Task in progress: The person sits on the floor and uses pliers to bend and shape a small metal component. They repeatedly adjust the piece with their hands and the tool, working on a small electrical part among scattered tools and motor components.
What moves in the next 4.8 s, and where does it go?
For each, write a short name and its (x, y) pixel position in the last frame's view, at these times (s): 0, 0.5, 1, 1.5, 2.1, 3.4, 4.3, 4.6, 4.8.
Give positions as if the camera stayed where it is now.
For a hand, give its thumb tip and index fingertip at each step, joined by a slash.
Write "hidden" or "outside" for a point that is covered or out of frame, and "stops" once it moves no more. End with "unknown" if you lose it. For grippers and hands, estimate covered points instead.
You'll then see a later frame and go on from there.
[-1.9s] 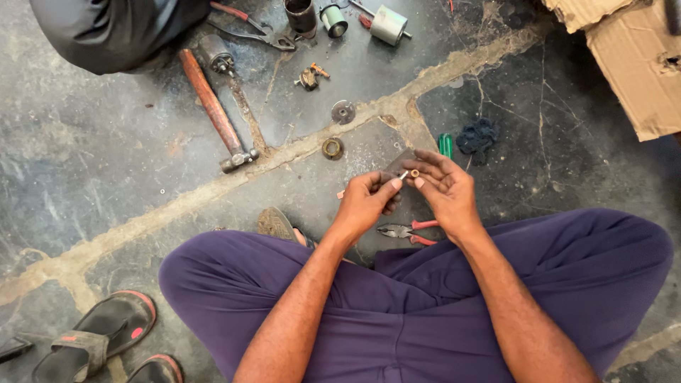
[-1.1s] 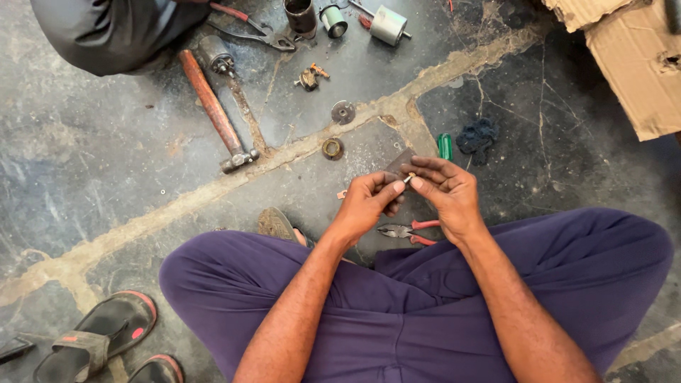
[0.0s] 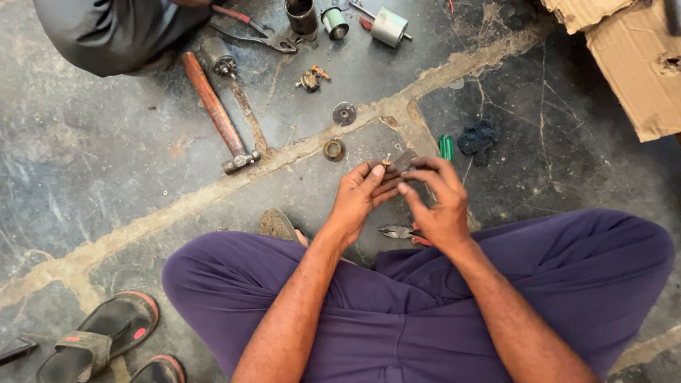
small steel pin: (386, 162) (396, 166) (408, 176) (408, 175) (410, 185) (349, 140) (361, 146) (399, 167) (408, 170)
brass-coloured washer: (385, 163) (395, 167) (406, 177) (406, 176) (407, 185) (347, 141) (359, 147) (398, 168) (407, 170)
copper contact plate: (343, 195) (343, 195) (343, 195) (343, 195) (343, 195) (343, 195) (400, 175) (420, 168) (432, 167)
left hand: (379, 167)/(391, 167) (387, 173)/(399, 173) (398, 180)/(405, 179) (399, 179)/(406, 179) (399, 187)/(402, 182) (343, 149)/(347, 141) (355, 154)/(359, 147) (388, 172)/(392, 165) (399, 176)/(405, 170)
right hand: (404, 187)/(408, 174) (400, 190)/(405, 181) (418, 174)/(416, 168) (416, 177)/(416, 167) (413, 192)/(413, 178) (359, 202)/(356, 186) (352, 197)/(356, 182) (422, 179)/(426, 170) (432, 180)/(436, 166)

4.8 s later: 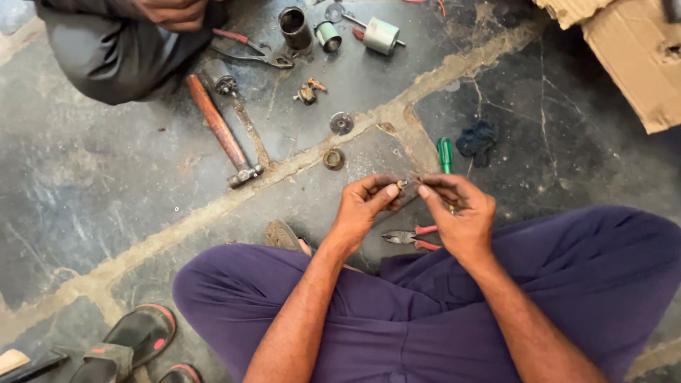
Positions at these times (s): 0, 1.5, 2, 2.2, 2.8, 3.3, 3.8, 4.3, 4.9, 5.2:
small steel pin: (401, 184) (402, 186) (402, 185) (385, 175) (404, 191) (407, 196) (402, 186) (404, 186) (381, 165) (385, 169)
brass-coloured washer: (400, 184) (400, 185) (401, 187) (385, 177) (403, 189) (419, 181) (436, 172) (435, 177) hidden hidden
copper contact plate: (418, 181) (403, 185) (416, 180) (409, 190) (405, 200) (403, 206) (398, 197) (399, 198) (381, 179) (383, 183)
tiny steel washer: (396, 151) (396, 151) (396, 151) (396, 151) (396, 151) (396, 151) (396, 151) (396, 151) (395, 161) (395, 167)
left hand: (392, 190)/(399, 184) (393, 191)/(404, 181) (394, 191)/(401, 185) (380, 182)/(389, 179) (397, 195)/(403, 189) (399, 198)/(404, 192) (391, 191)/(397, 185) (393, 191)/(397, 184) (371, 173)/(373, 166) (373, 177)/(377, 169)
right hand: (423, 193)/(426, 179) (409, 195)/(410, 182) (421, 190)/(428, 169) (414, 198)/(417, 186) (411, 194)/(415, 185) (415, 199)/(410, 188) (443, 178)/(443, 165) (444, 176)/(432, 174) (400, 162)/(400, 152) (402, 167)/(404, 160)

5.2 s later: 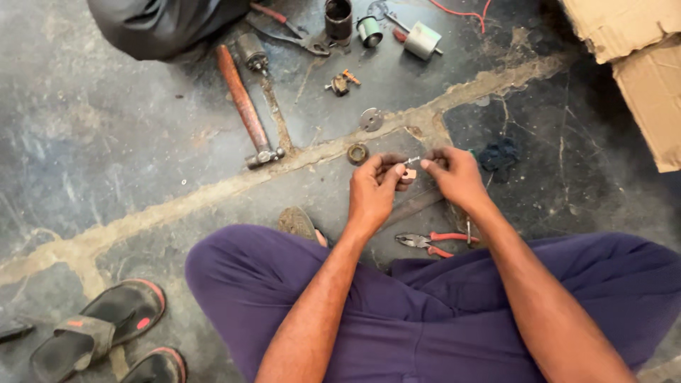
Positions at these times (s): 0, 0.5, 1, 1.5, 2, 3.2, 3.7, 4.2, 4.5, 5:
small steel pin: (412, 161) (435, 190) (434, 189) (433, 186) (436, 187) (426, 179) (419, 171) (425, 180) (430, 187) (431, 186)
brass-coloured washer: hidden hidden hidden hidden hidden hidden (456, 186) (449, 182) (448, 183) (439, 181)
copper contact plate: (409, 173) (429, 200) (430, 201) (428, 200) (429, 199) (423, 178) (415, 169) (426, 178) (432, 183) (433, 182)
tiny steel washer: (424, 160) (460, 179) (450, 180) (438, 184) hidden hidden hidden hidden hidden hidden
left hand: (400, 166)/(403, 159) (423, 191)/(428, 185) (423, 192)/(427, 185) (422, 189)/(427, 185) (422, 188)/(427, 182) (417, 181)/(422, 175) (409, 175)/(414, 169) (417, 182)/(421, 176) (420, 186)/(424, 180) (423, 186)/(426, 181)
right hand: (425, 162)/(427, 156) (463, 185)/(459, 189) (448, 183)/(448, 177) (438, 192)/(439, 181) (436, 195)/(436, 177) (461, 180)/(448, 176) (460, 192)/(451, 167) (461, 184)/(449, 178) (460, 184)/(450, 179) (446, 189)/(447, 179)

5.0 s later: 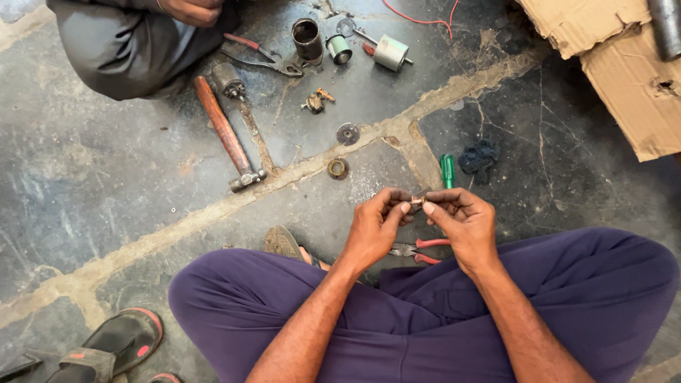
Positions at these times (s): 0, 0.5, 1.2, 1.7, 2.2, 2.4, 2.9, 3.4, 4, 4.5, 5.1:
small steel pin: (415, 204) (418, 204) (413, 202) (413, 204) (417, 205) (418, 206) (407, 208) (407, 222) (393, 227) (384, 201) hidden
copper contact plate: (416, 200) (417, 202) (419, 199) (420, 200) (422, 200) (416, 200) (402, 200) (401, 210) (394, 214) (392, 207) (390, 200)
left hand: (406, 205)/(410, 199) (404, 204)/(409, 199) (411, 210)/(413, 196) (411, 212)/(415, 197) (407, 209)/(410, 201) (405, 209)/(410, 202) (399, 213)/(405, 198) (396, 223)/(401, 209) (386, 232)/(389, 214) (381, 200)/(378, 190) (373, 192)/(383, 178)
right hand: (430, 206)/(430, 196) (425, 210)/(423, 197) (424, 208)/(424, 198) (425, 211)/(424, 199) (425, 211)/(424, 199) (421, 212)/(421, 200) (414, 215)/(418, 205) (411, 233)/(414, 223) (402, 236)/(401, 222) (408, 192)/(408, 180) (413, 187)/(412, 177)

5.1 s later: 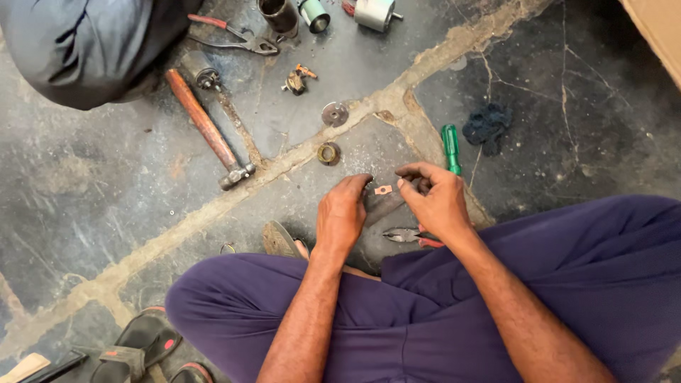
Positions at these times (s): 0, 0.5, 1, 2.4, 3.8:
small steel pin: hidden hidden hidden (359, 170) (383, 185)
copper contact plate: (383, 190) (383, 190) (383, 190) (383, 190) (387, 176)
left hand: (359, 192)/(368, 176) (355, 197)/(366, 176) (359, 199)/(362, 193) (351, 180)/(356, 169) (372, 190)/(375, 170)
right hand: (402, 184)/(400, 172) (405, 184)/(402, 172) (405, 184)/(406, 179) (389, 194)/(391, 184) (389, 199)/(386, 192)

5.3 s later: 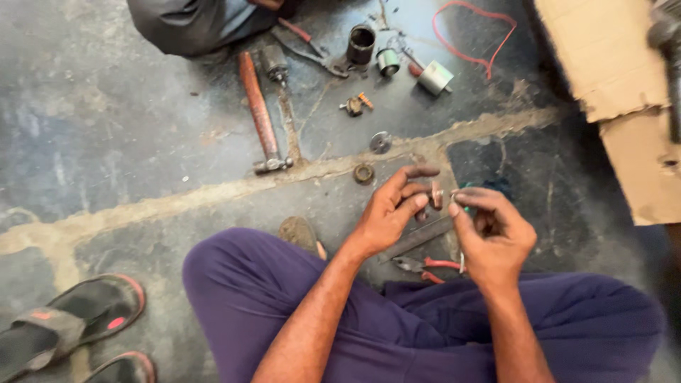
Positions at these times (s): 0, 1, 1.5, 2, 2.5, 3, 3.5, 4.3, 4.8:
small steel pin: (435, 195) (442, 207) (441, 200) (449, 213) (450, 222) (453, 227) (452, 226) (449, 226) (448, 233)
copper contact plate: (436, 195) (443, 206) (439, 202) (449, 212) (449, 222) (453, 226) (452, 222) (451, 220) (452, 226)
left hand: (425, 201)/(433, 173) (430, 211)/(441, 186) (428, 204)/(436, 178) (434, 217)/(446, 192) (435, 222)/(448, 201) (442, 226)/(452, 219) (445, 228)/(450, 218) (442, 231)/(451, 215) (440, 233)/(453, 220)
right hand: (458, 210)/(464, 202) (449, 213)/(454, 203) (489, 237)/(480, 220) (476, 224)/(478, 217) (461, 230)/(464, 220) (458, 233)/(462, 222) (453, 232)/(457, 219) (454, 234)/(460, 225) (452, 239)/(456, 233)

